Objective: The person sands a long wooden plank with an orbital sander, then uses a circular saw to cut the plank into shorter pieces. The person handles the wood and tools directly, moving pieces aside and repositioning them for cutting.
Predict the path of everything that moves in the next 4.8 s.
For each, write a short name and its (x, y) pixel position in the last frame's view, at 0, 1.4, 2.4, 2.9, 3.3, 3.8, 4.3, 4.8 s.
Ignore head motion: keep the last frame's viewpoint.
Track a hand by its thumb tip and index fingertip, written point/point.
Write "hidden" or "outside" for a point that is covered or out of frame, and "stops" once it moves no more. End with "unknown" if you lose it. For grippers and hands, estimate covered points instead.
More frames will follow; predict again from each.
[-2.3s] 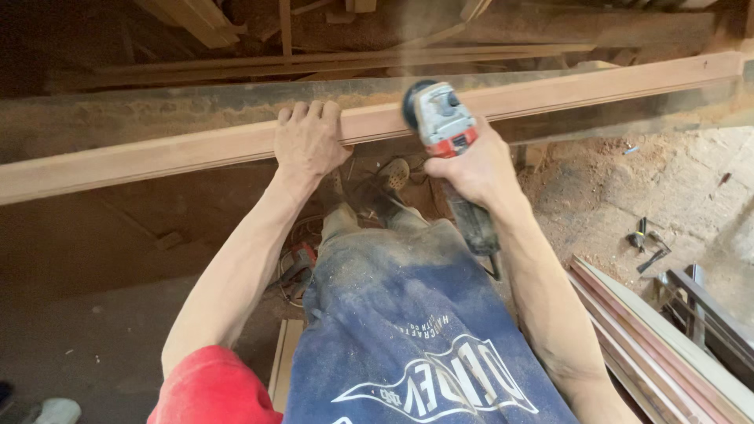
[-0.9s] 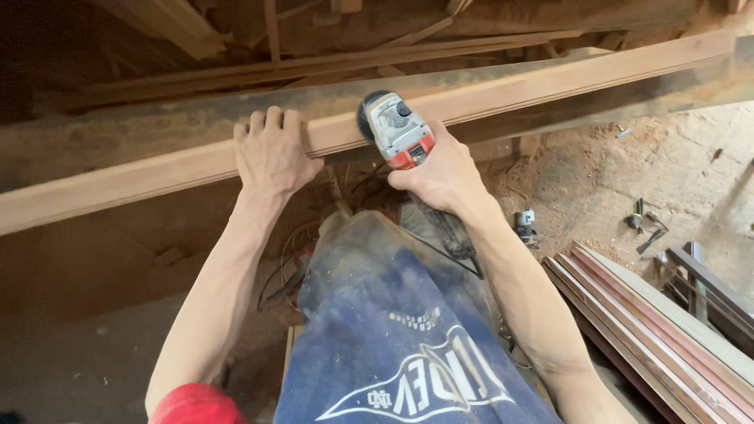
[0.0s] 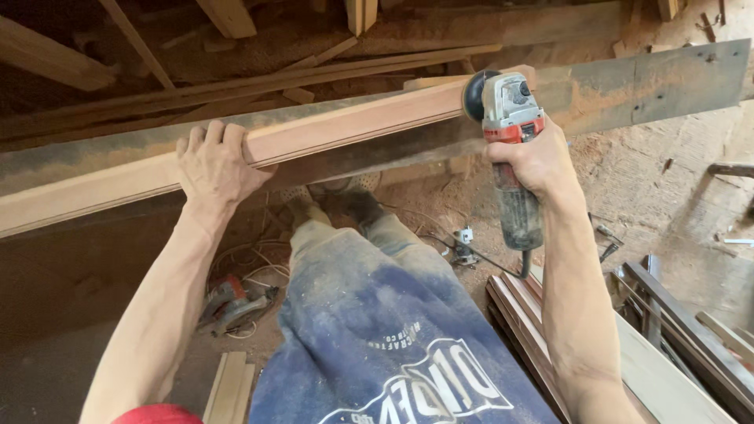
grey and red electric sander: (514, 147) (492, 160) (545, 146) (349, 166) (423, 168) (553, 157) (385, 177) (172, 211)
long pinkish grooved plank: (265, 147) (259, 163) (260, 166) (216, 172) (242, 164) (268, 166) (205, 174) (127, 194)
left hand: (268, 166)/(242, 135) (268, 171)/(246, 154) (272, 169)/(245, 156) (259, 163)/(250, 153) (270, 159)/(248, 156) (274, 171)/(243, 153) (241, 182)/(223, 153) (134, 210)/(97, 178)
right hand: (490, 151)/(503, 132) (466, 176)/(496, 148) (518, 147)/(531, 132) (328, 191)/(363, 143) (400, 190)/(431, 153) (526, 158)/(543, 138) (359, 196)/(391, 154) (157, 243)/(200, 186)

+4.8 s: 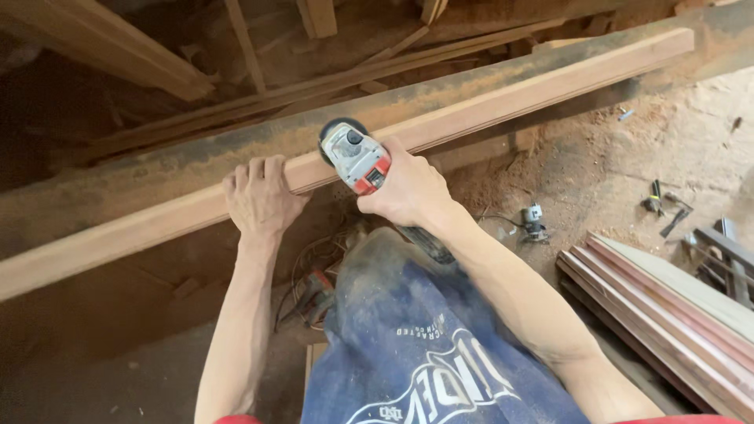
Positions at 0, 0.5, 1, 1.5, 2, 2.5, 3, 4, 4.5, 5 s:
grey and red electric sander: (370, 177) (520, 151) (506, 154) (264, 222) (140, 260) (87, 266) outside (440, 177) (494, 217) (526, 243)
long pinkish grooved plank: (306, 172) (321, 162) (307, 167) (152, 230) (152, 230) (92, 243) (58, 262) (273, 196) (683, 116) (683, 116)
left hand: (305, 189)/(282, 159) (299, 181)/(280, 160) (297, 180)/(282, 157) (129, 252)/outside (13, 282)/outside (12, 284)/outside (4, 287)/outside (259, 201)/(221, 168) (368, 188)/(359, 157) (401, 199)/(399, 174)
right hand: (367, 204)/(385, 154) (497, 161)/(513, 136) (473, 161)/(481, 138) (217, 266)/(232, 215) (84, 310)/(96, 261) (27, 319)/(30, 290) outside (418, 201)/(450, 166) (540, 211)/(500, 196) (529, 248)/(504, 229)

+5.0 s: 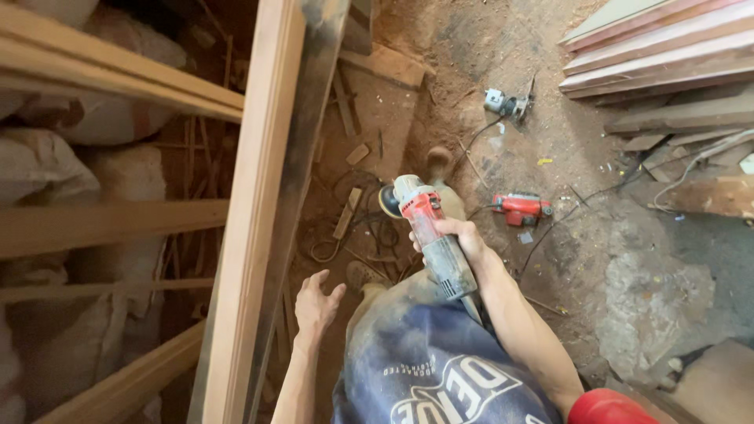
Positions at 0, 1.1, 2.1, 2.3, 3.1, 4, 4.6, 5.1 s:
grey and red electric sander: (429, 230) (443, 58) (446, 82) stops
long pinkish grooved plank: (253, 206) (253, 206) (253, 206) (253, 206) (397, 375) outside outside outside
shorter pale wooden plank: (508, 392) (508, 392) (508, 392) (508, 392) (508, 392) (508, 392) (508, 392) outside
left hand: (344, 287)/(326, 272) (447, 137)/(435, 139) (312, 245)/(308, 261) (254, 300)/(273, 324) (339, 306)/(339, 295) outside outside outside
right hand: (441, 225)/(417, 226) (451, 84)/(437, 67) (329, 154)/(334, 127) (284, 138)/(318, 109) unknown

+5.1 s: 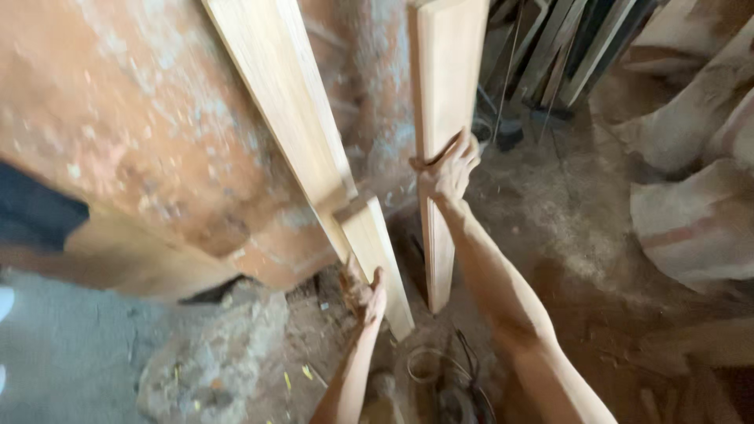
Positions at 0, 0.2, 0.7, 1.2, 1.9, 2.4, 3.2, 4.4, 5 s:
long pinkish grooved plank: (445, 147) (409, 127) (487, 411) stops
shorter pale wooden plank: (379, 265) (375, 247) (392, 257) (445, 309) outside outside outside hidden outside
left hand: (381, 267)/(354, 254) (368, 228)/(341, 203) (387, 264)/(383, 246) (430, 337)/(424, 298) outside outside outside outside outside
right hand: (415, 162)/(468, 130) (381, 162)/(413, 135) (403, 227)/(398, 229) (508, 297)/(494, 306) outside outside outside outside outside

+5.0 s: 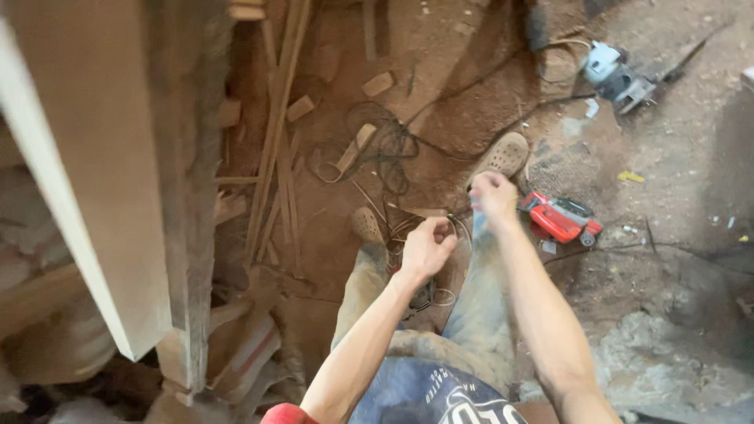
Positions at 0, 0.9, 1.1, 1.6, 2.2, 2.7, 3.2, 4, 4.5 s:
shorter pale wooden plank: (82, 188) (82, 188) (82, 188) (82, 188) (82, 188) (82, 188) (82, 188) (220, 244) (208, 262)
red circular saw: hidden hidden (415, 286) (415, 286) (415, 286) (418, 287) (349, 351) (252, 407) outside
left hand: (453, 238)/(444, 221) (259, 267)/(260, 250) (253, 251)/(253, 237) (271, 282)/(271, 267) (340, 331)/(342, 323) (293, 306)/(291, 297) (207, 343)/(186, 342) (177, 323)/(183, 307) (192, 336)/(186, 323)
right hand: (477, 175)/(476, 175) (302, 255)/(318, 246) (292, 263)/(307, 255) (322, 284)/(328, 280) (376, 301)/(393, 300) (398, 293)/(414, 287) (331, 372)/(338, 367) outside outside

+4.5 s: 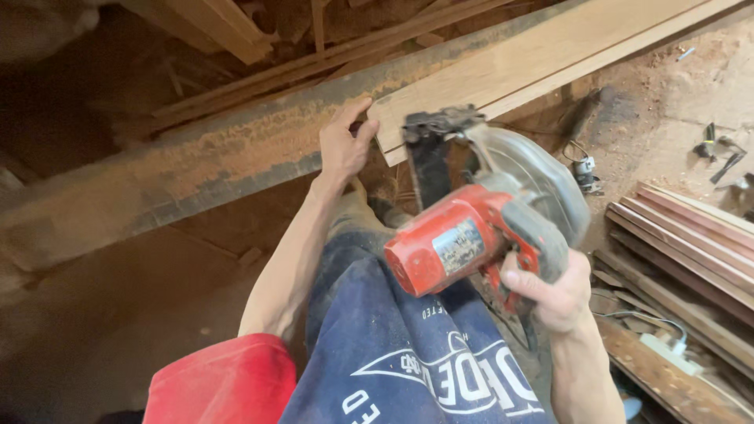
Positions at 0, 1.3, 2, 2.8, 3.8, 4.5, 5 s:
shorter pale wooden plank: (542, 65) (500, 102) (500, 106) (505, 108) (521, 109) (538, 112) (544, 110)
red circular saw: (489, 224) (479, 210) (479, 209) (477, 209) (480, 208) stops
left hand: (372, 124)/(366, 102) (358, 159)/(344, 131) (357, 158)/(346, 136) (357, 160)/(347, 140) (356, 163)/(350, 146) (359, 168)/(354, 152) (359, 169)/(356, 155)
right hand: (509, 273)/(509, 240) (583, 204)/(525, 224) (587, 203)/(527, 226) (583, 203)/(524, 225) (590, 205)/(527, 220) (593, 208)/(531, 222) (596, 207)/(535, 215)

